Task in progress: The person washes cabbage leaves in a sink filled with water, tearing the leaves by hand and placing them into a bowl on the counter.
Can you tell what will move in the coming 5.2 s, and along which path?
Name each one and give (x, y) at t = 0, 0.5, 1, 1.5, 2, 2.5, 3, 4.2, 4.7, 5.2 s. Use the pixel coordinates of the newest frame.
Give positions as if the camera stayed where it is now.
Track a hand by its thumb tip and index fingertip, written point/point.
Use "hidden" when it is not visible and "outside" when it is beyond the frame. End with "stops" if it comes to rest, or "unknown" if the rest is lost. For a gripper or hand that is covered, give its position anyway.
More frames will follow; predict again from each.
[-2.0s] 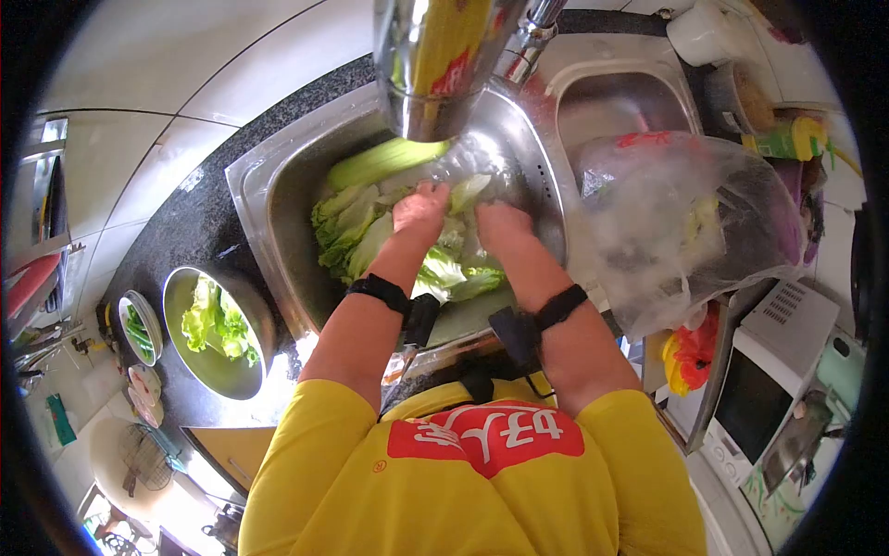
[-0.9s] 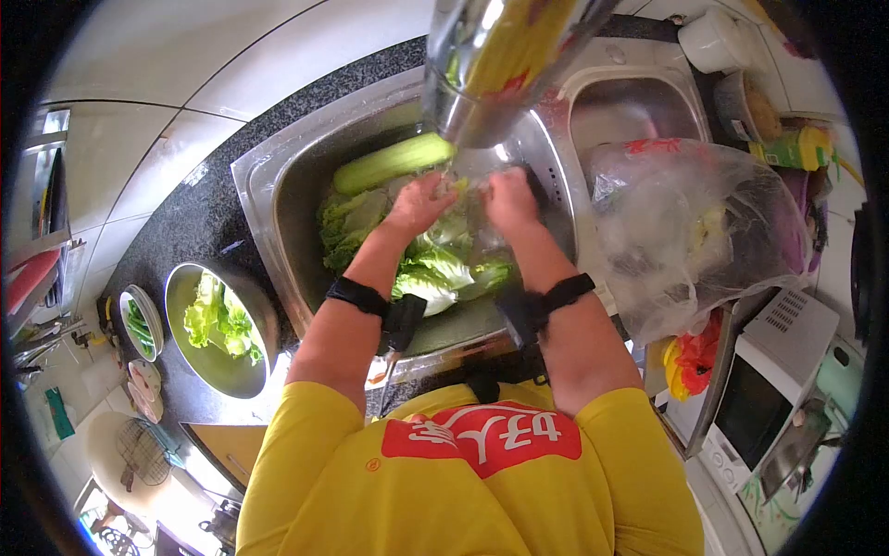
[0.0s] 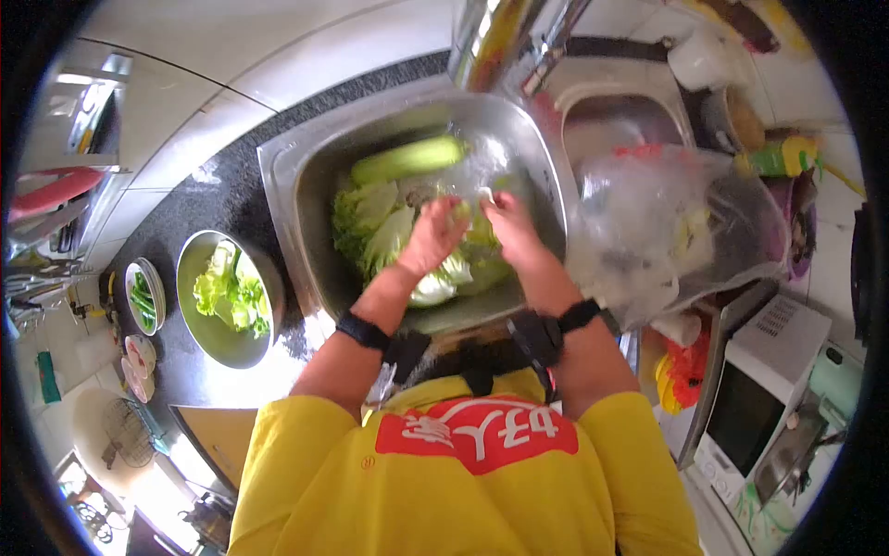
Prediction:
green cabbage leaf: (475, 220) (461, 226) (214, 287) (218, 280) stops
green cabbage leaf: hidden hidden (427, 236) (468, 224) (447, 206) (457, 201) (467, 193) (434, 201) (401, 206) (404, 204)
left hand: (466, 226)/(459, 201) (439, 237)/(441, 203) (224, 303)/(193, 288) (434, 259)/(442, 222) (419, 231)/(413, 213) (444, 223)/(445, 196) (383, 228)/(380, 214) (449, 201)/(439, 189) (413, 203)/(410, 196) (424, 207)/(417, 201)
right hand: (481, 207)/(487, 202) (488, 195)/(471, 203) (435, 230)/(444, 209) (466, 207)/(476, 187) (451, 209)/(464, 182) (480, 196)/(474, 188) (470, 182)/(481, 138) (439, 232)/(446, 212) (444, 249)/(449, 237) (493, 188)/(503, 174)

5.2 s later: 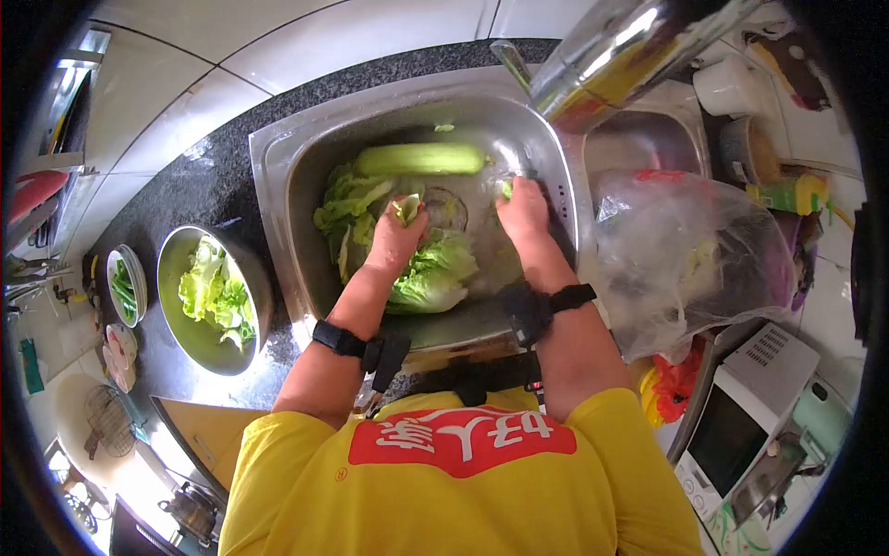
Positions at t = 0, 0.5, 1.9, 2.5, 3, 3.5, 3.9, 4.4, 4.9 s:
green cabbage leaf: (407, 210) (460, 208) (211, 293) (211, 293) (211, 293) hidden hidden hidden hidden
green cabbage leaf: hidden hidden (496, 223) (474, 225) (454, 223) (229, 273) (211, 287) stops
green cabbage leaf: hidden hidden hidden hidden (408, 212) (408, 212) (467, 205) (460, 219) (468, 218)
left hand: (428, 212)/(420, 204) (471, 214)/(467, 195) (391, 246)/(383, 214) (463, 198)/(472, 197) (461, 223)/(446, 211) (238, 272)/(216, 256) (221, 284)/(181, 264) (447, 208)/(442, 197) (451, 198)/(445, 188)
right hand: (501, 197)/(513, 182) (508, 207)/(512, 188) (493, 209)/(504, 195) (461, 238)/(462, 230) (466, 203)/(453, 216) (424, 189)/(437, 193) (467, 199)/(476, 178) (472, 196)/(470, 200) (470, 210)/(480, 194)

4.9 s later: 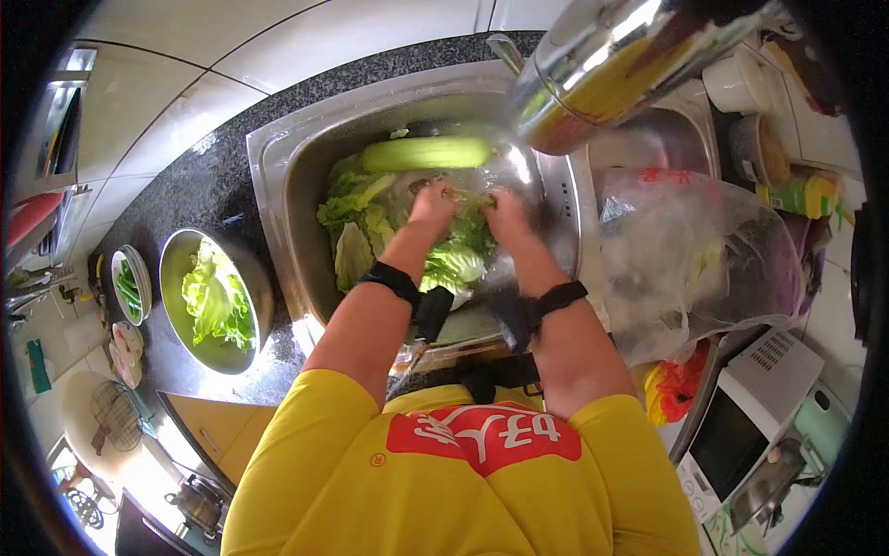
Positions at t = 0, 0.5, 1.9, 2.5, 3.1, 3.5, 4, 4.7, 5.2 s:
green cabbage leaf: (469, 215) (473, 199) (447, 219) (375, 219) (213, 288) stops
green cabbage leaf: hidden hidden hidden hidden (462, 188) (465, 208) (485, 199) (461, 208) (418, 194)
left hand: (453, 194)/(447, 185) (462, 199)/(447, 186) (443, 224)/(435, 192) (373, 233)/(364, 198) (212, 303)/(170, 287) (433, 245)/(432, 225) (474, 198)/(476, 193) (457, 185)/(472, 186) (417, 191)/(424, 191)
right hand: (473, 206)/(483, 190) (471, 217)/(488, 192) (494, 185)/(448, 195) (419, 211)/(437, 199) (474, 190)/(484, 182) (482, 206)/(488, 184) (488, 183)/(489, 179) (456, 212)/(450, 214) (460, 217)/(469, 213)

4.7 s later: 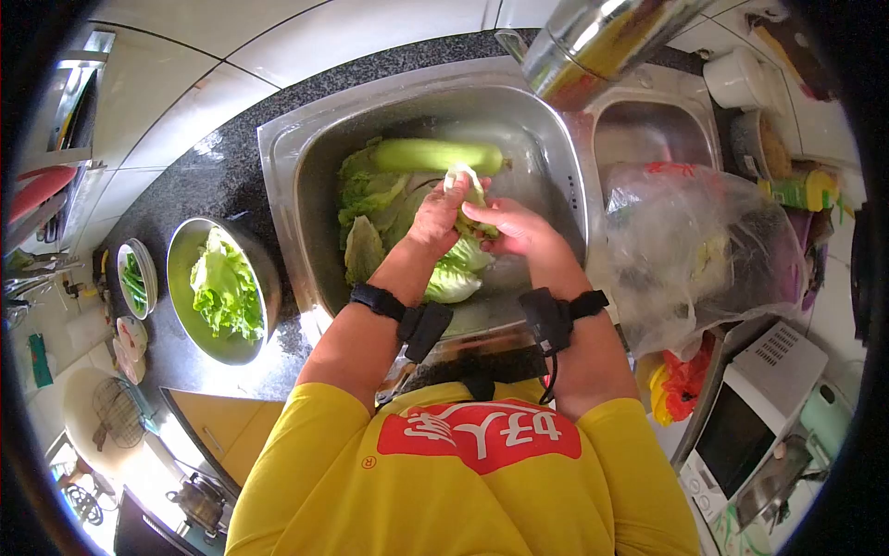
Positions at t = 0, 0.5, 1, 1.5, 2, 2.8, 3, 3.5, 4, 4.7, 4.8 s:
green cabbage leaf: (469, 202) (426, 188) (447, 207) (215, 272) stops
green cabbage leaf: hidden hidden hidden (412, 219) (469, 202) (471, 207) (468, 205) (471, 215) (443, 210) (399, 197) (331, 193)
left hand: (465, 177)/(480, 179) (426, 183)/(433, 184) (438, 224)/(434, 206) (217, 293)/(185, 279) (403, 265)/(399, 220) (454, 198)/(448, 203) (456, 206)/(442, 191) (447, 193)/(476, 195) (450, 206)/(455, 207) (411, 215)/(388, 191) (337, 222)/(307, 202)
right hand: (465, 204)/(458, 207) (469, 209)/(477, 206) (478, 186)/(456, 201) (412, 204)/(423, 203) (496, 178)/(497, 179) (490, 218)/(500, 201) (491, 213)/(499, 201) (477, 226)/(461, 227) (445, 269)/(450, 247) (467, 191)/(459, 190) (456, 222)/(467, 198)

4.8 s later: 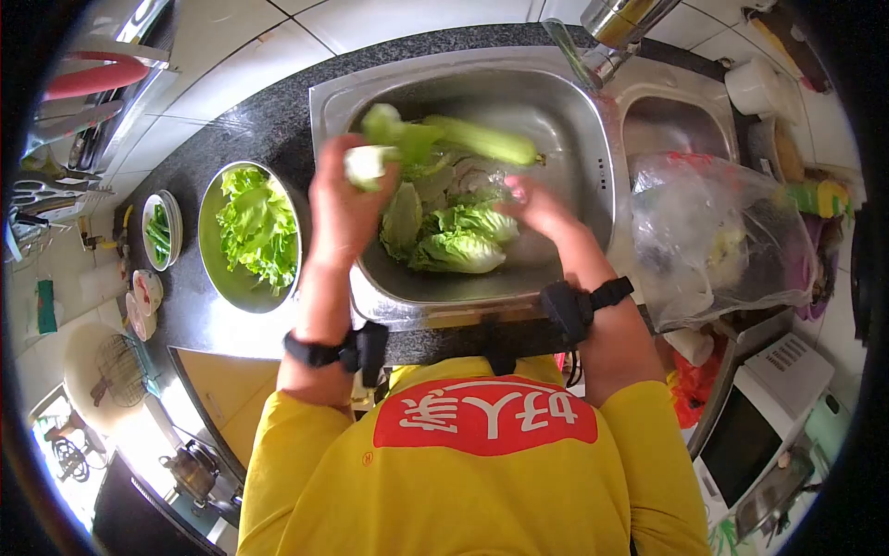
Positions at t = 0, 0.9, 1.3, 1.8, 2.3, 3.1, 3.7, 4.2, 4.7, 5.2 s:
green cabbage leaf: (382, 146) (251, 236) (251, 236) (251, 236) (251, 236) (251, 236) (251, 236) (251, 236) hidden hidden
pale green cabbage leaf: (401, 220) (414, 181) (498, 190) (501, 191) (514, 175) (483, 173) (457, 174) (476, 174) (231, 231) (256, 233)
large green cabbage leaf: (460, 252) (460, 252) (460, 252) (460, 252) (460, 252) (460, 252) (460, 252) (460, 252) (450, 244) (499, 212)
left hand: (392, 164)/(365, 143) (339, 235)/(321, 200) (474, 166)/(482, 158) (484, 171)/(487, 173) (500, 179)/(497, 160) (490, 161)/(500, 158) (464, 166)/(474, 171) (484, 190)/(465, 152) (218, 239)/(191, 230) (281, 232)/(230, 197)
right hand: (493, 192)/(503, 173) (431, 176)/(429, 170) (514, 190)/(524, 188) (513, 182)/(520, 173) (519, 175)/(525, 165) (481, 191)/(487, 185) (499, 211)/(495, 212) (519, 142)/(467, 157) (473, 259)/(480, 234) (524, 197)/(530, 183)

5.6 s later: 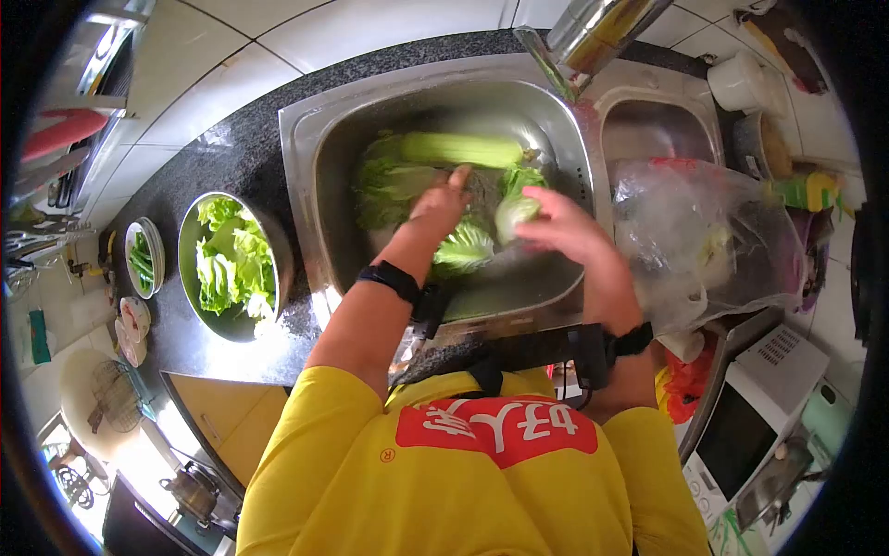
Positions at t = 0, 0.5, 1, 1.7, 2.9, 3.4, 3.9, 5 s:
large green cabbage leaf: (518, 203) (484, 194) (479, 198) (475, 205) (479, 200) (423, 188) (459, 196) (216, 258)
left hand: (469, 203)/(464, 179) (438, 229)/(433, 225) (462, 191)/(464, 188) (455, 195)/(426, 183) (475, 167)/(486, 169) (424, 174)/(433, 175) (469, 203)/(455, 178) (213, 257)/(180, 248)
right hand: (520, 222)/(520, 196) (490, 183)/(503, 175) (492, 180)/(495, 175) (505, 179)/(506, 170) (480, 196)/(474, 197) (483, 238)/(493, 232) (511, 160)/(457, 169) (490, 201)/(505, 184)

